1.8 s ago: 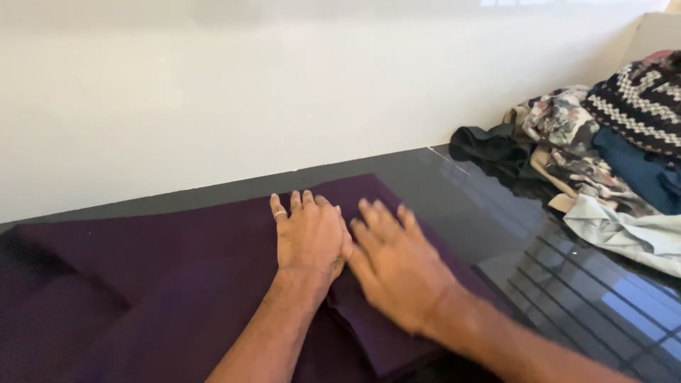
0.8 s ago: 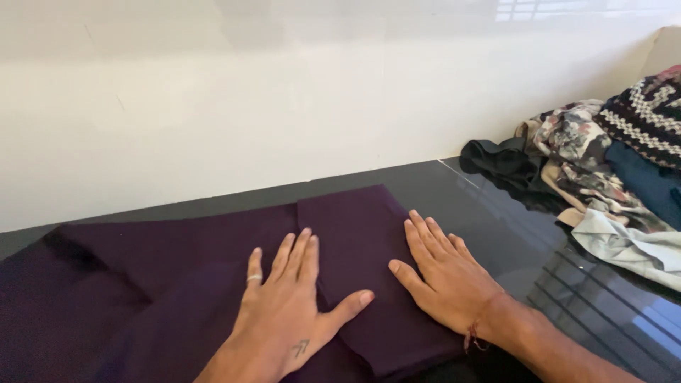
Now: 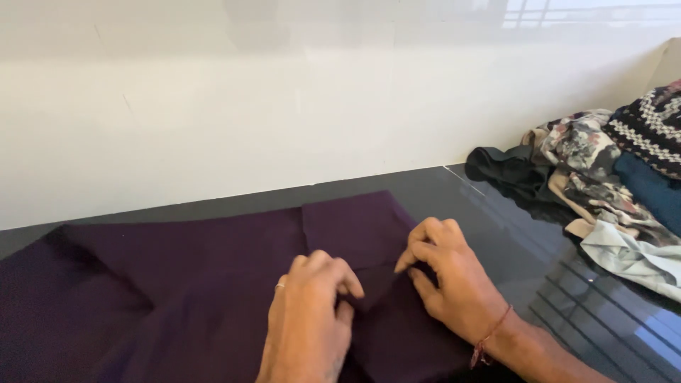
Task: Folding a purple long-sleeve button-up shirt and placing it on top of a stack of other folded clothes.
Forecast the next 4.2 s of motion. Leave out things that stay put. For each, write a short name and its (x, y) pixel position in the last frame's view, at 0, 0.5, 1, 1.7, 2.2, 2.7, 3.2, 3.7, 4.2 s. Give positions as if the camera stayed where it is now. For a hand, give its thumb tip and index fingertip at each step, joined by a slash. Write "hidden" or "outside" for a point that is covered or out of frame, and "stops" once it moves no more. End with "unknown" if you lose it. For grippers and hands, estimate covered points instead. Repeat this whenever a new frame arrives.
purple button-up shirt: (250, 298) (250, 299) (245, 301) (243, 307) (251, 307) (295, 291) (239, 304) (223, 313) (201, 309)
left hand: (353, 306)/(354, 279) (329, 278)/(315, 261) (324, 294)/(315, 251) (312, 299)/(310, 227) (301, 303)/(286, 224) (313, 258)/(306, 250) (276, 228)/(291, 248) (281, 245)/(303, 261) (260, 266)/(234, 251)
right hand: (415, 278)/(404, 266) (399, 279)/(402, 234) (375, 313)/(376, 252) (412, 238)/(404, 228) (425, 236)/(444, 217) (425, 178)/(422, 168) (310, 218)/(318, 188) (296, 231)/(289, 226) (296, 281)/(305, 248)

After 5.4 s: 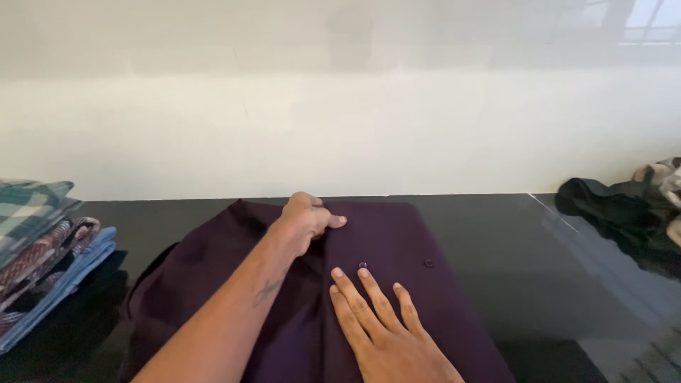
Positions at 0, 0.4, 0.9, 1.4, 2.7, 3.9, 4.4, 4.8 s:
purple button-up shirt: (314, 298) (307, 295) (312, 299) (301, 310) (309, 301) (312, 311) (308, 315) (306, 320)
left hand: (341, 220)/(316, 207) (334, 221)/(322, 189) (386, 229)/(351, 212) (379, 217)/(351, 194) (400, 283)/(356, 246) (357, 232)/(332, 216) (358, 244)/(341, 219) (352, 231)/(334, 230)
right hand: (349, 342)/(341, 292) (347, 342)/(338, 296) (344, 351)/(341, 298) (417, 263)/(390, 287) (365, 218)/(371, 206) (394, 201)/(402, 215) outside/(328, 261) outside/(299, 379)

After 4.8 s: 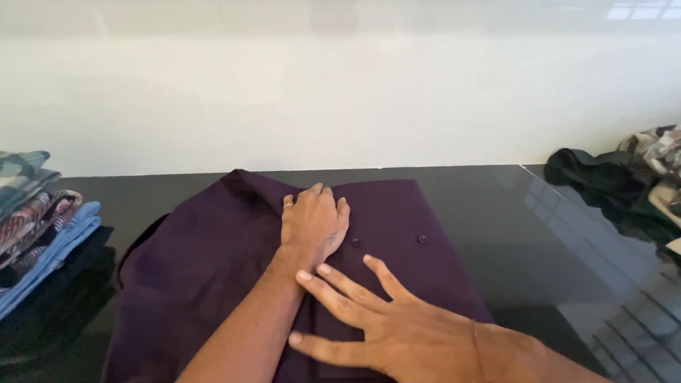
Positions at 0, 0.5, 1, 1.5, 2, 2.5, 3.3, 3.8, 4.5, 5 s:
purple button-up shirt: (298, 285) (298, 289) (359, 249) (295, 260) (272, 268) (272, 272) (300, 275) (307, 258) (296, 248) (295, 248)
left hand: (343, 199)/(324, 199) (305, 216)/(298, 205) (259, 220)/(263, 197) (199, 228)/(188, 217) (183, 216)/(189, 217) (218, 270)/(174, 283) (175, 216)/(155, 229) (195, 217)/(175, 221) (287, 267)/(265, 222) (238, 345)/(250, 245)
right hand: outside/(294, 339) (396, 238)/(445, 211) (384, 152)/(404, 151) (267, 176)/(303, 165) (233, 192)/(247, 174) (315, 213)/(344, 224) (393, 227)/(425, 241) (396, 203)/(410, 201) (330, 268)/(341, 221) (334, 306)/(345, 213)

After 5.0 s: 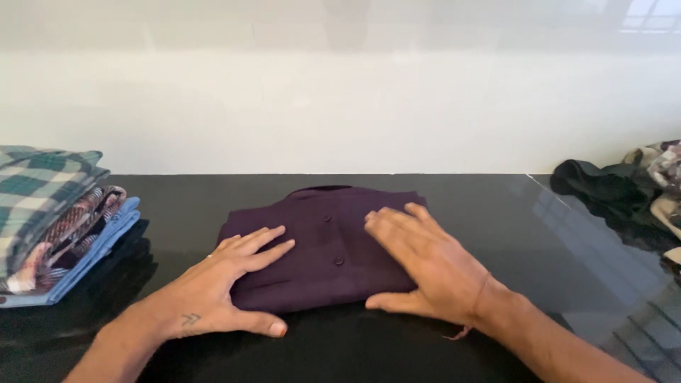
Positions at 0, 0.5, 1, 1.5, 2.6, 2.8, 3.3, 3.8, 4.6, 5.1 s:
purple button-up shirt: (332, 247) (347, 240) (351, 226) (363, 216) (363, 236) (356, 249) (364, 263) (359, 267) (365, 270) (369, 273)
left hand: (280, 335)/(288, 243) (297, 301)/(303, 258) (278, 267)/(277, 198) (259, 224)/(254, 207) (311, 252)/(287, 212) (302, 254)/(288, 223) (303, 289)/(277, 242) (318, 226)/(323, 193) (320, 228)/(321, 218) (304, 216)/(316, 208)
right hand: (370, 302)/(380, 215) (349, 295)/(340, 243) (369, 210)/(356, 190) (363, 157)/(356, 164) (409, 234)/(395, 290) (375, 280)/(399, 312) (381, 272)/(414, 233) (346, 237)/(346, 210) (341, 212)/(343, 218) (320, 233)/(331, 210)

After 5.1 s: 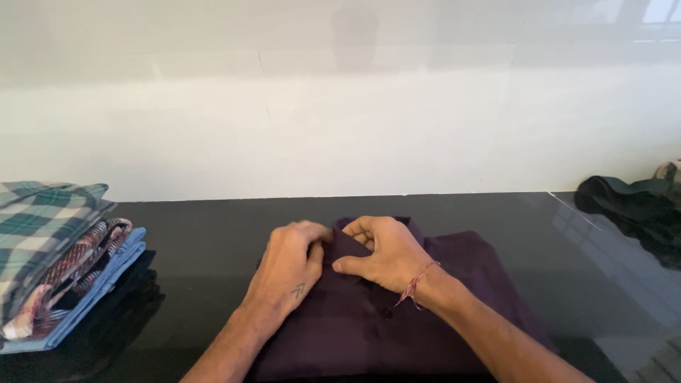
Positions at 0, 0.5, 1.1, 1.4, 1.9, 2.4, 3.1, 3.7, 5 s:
purple button-up shirt: (388, 306) (385, 301) (379, 297) (379, 294) (378, 294) (378, 294) (378, 290) (378, 243) (146, 234)
left hand: (317, 247)/(330, 237) (316, 247)/(338, 218) (369, 263)/(337, 224) (378, 279)/(325, 235) (268, 248)/(239, 249) (268, 233)/(263, 245) (299, 273)/(279, 282) (272, 237)/(272, 213) outside/(11, 204)
right hand: (335, 264)/(345, 239) (355, 265)/(350, 249) (395, 247)/(401, 216) (399, 260)/(427, 225) (464, 231)/(485, 210) (480, 237)/(482, 247) (447, 269)/(460, 263) (485, 225)/(465, 216) (271, 206)/(266, 190)

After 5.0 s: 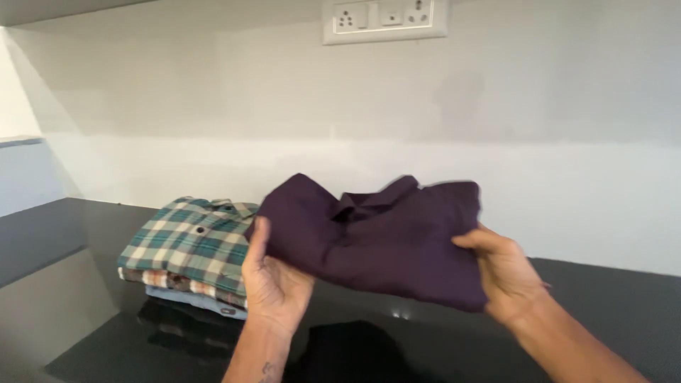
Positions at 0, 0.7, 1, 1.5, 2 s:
purple button-up shirt: (372, 243) (172, 231) (177, 236) (198, 243) (211, 235)
left hand: (264, 222)/(293, 209) (67, 211)/(92, 207) (80, 215)/(90, 216) (146, 207)/(127, 201) (148, 219)/(142, 214)
right hand: (458, 239)/(445, 226) (253, 234)/(250, 208) (258, 241)/(258, 214) (259, 237)/(297, 203) (313, 268)/(325, 230)

